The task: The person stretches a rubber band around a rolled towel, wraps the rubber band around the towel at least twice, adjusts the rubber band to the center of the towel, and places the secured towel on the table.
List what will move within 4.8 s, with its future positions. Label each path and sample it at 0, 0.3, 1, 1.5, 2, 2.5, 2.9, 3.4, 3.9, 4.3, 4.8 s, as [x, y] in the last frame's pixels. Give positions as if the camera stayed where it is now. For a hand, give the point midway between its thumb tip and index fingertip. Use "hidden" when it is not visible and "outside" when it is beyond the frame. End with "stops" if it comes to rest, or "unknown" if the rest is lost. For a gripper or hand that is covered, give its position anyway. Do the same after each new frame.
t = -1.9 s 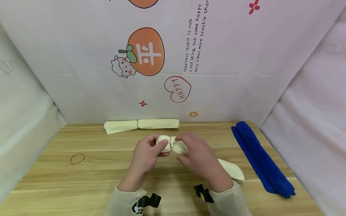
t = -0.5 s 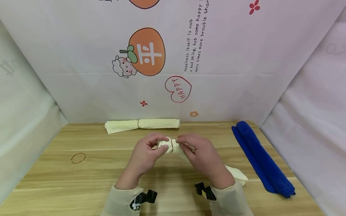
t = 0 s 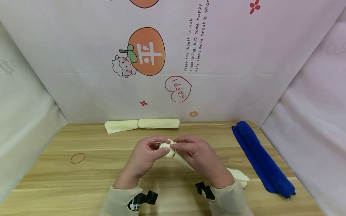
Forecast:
rolled cream towel: [199, 164] [199, 170] [195, 170] [191, 172] [192, 164] [186, 162] [187, 162] [186, 162] [185, 166] [187, 156] [186, 154]
red rubber band: [174, 151] [176, 156] [176, 155] [173, 155] [171, 150] [167, 149] [168, 151] [168, 152] [172, 157] [173, 149] [172, 148]
left hand: [173, 147] [175, 149] [166, 144] [163, 140] [166, 138] [166, 140] [166, 141] [165, 141] [161, 139] [160, 135] [167, 139]
right hand: [178, 150] [180, 155] [189, 156] [181, 157] [177, 152] [174, 152] [175, 154] [174, 155] [184, 160] [177, 152] [179, 151]

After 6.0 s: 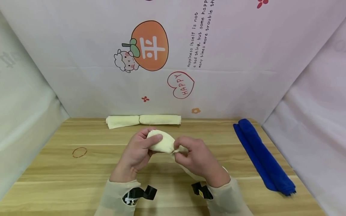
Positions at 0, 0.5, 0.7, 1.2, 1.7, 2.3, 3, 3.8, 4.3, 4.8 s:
rolled cream towel: [185, 157] [184, 159] [185, 160] [185, 153] [182, 154] [182, 150] [180, 145] [177, 150] [178, 152] [173, 153]
red rubber band: [174, 151] [174, 151] [175, 151] [174, 147] [178, 150] [178, 148] [173, 142] [171, 149] [174, 151] [166, 149]
left hand: [165, 135] [164, 133] [165, 134] [162, 133] [155, 130] [156, 127] [153, 130] [156, 134] [156, 134] [147, 130]
right hand: [179, 153] [179, 152] [180, 150] [179, 150] [188, 154] [184, 150] [184, 146] [179, 151] [182, 154] [190, 157]

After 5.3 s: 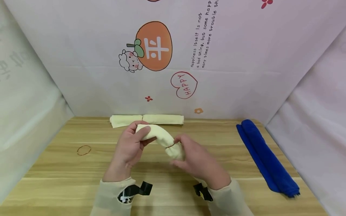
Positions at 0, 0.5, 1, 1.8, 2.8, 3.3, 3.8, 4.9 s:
rolled cream towel: [175, 151] [183, 145] [179, 148] [182, 145] [184, 140] [178, 149] [176, 148] [179, 152]
red rubber band: [170, 146] [180, 144] [176, 147] [186, 147] [184, 140] [177, 149] [175, 149] [181, 156]
left hand: [152, 127] [159, 131] [158, 130] [155, 129] [156, 129] [154, 134] stops
right hand: [177, 151] [188, 145] [177, 153] [191, 154] [193, 146] [181, 149] [179, 151] [188, 156]

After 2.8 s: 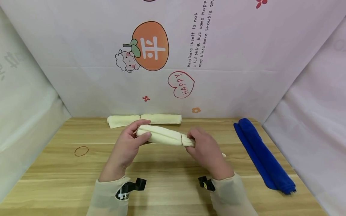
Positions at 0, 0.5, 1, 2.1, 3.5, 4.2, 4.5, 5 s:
rolled cream towel: [182, 140] [175, 149] [174, 147] [176, 151] [176, 146] [175, 150] [175, 149] [177, 144]
red rubber band: [182, 140] [174, 148] [172, 148] [179, 155] [176, 146] [177, 152] [177, 152] [177, 145]
right hand: [191, 145] [179, 149] [177, 150] [186, 155] [180, 147] [182, 155] [182, 152] [181, 148]

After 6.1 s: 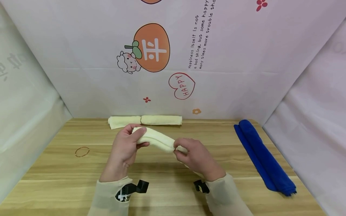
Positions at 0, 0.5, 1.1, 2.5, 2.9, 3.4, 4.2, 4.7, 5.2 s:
rolled cream towel: [174, 146] [175, 149] [176, 151] [176, 153] [175, 151] [170, 143] [153, 137] [143, 132] [143, 128]
red rubber band: [175, 148] [177, 152] [177, 151] [179, 154] [174, 151] [167, 142] [150, 137] [140, 132] [140, 129]
left hand: [149, 130] [150, 130] [148, 129] [146, 137] [141, 136] [130, 132] [120, 134] [113, 131] [117, 125]
right hand: [178, 151] [183, 154] [181, 150] [183, 156] [180, 153] [196, 156] [192, 134] [180, 128] [179, 127]

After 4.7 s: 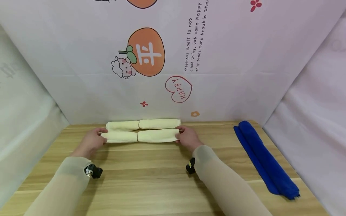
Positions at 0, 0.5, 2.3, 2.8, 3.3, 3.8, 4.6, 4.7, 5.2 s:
rolled blue towel: [266, 160] [266, 160] [260, 159] [262, 157] [258, 155] [256, 156] [255, 160] stops
left hand: [110, 136] [114, 130] [143, 146] [149, 153] [150, 157] unknown
right hand: [179, 132] [177, 130] [247, 131] [261, 143] [256, 142] [253, 143] [229, 149] [227, 149] [220, 152]

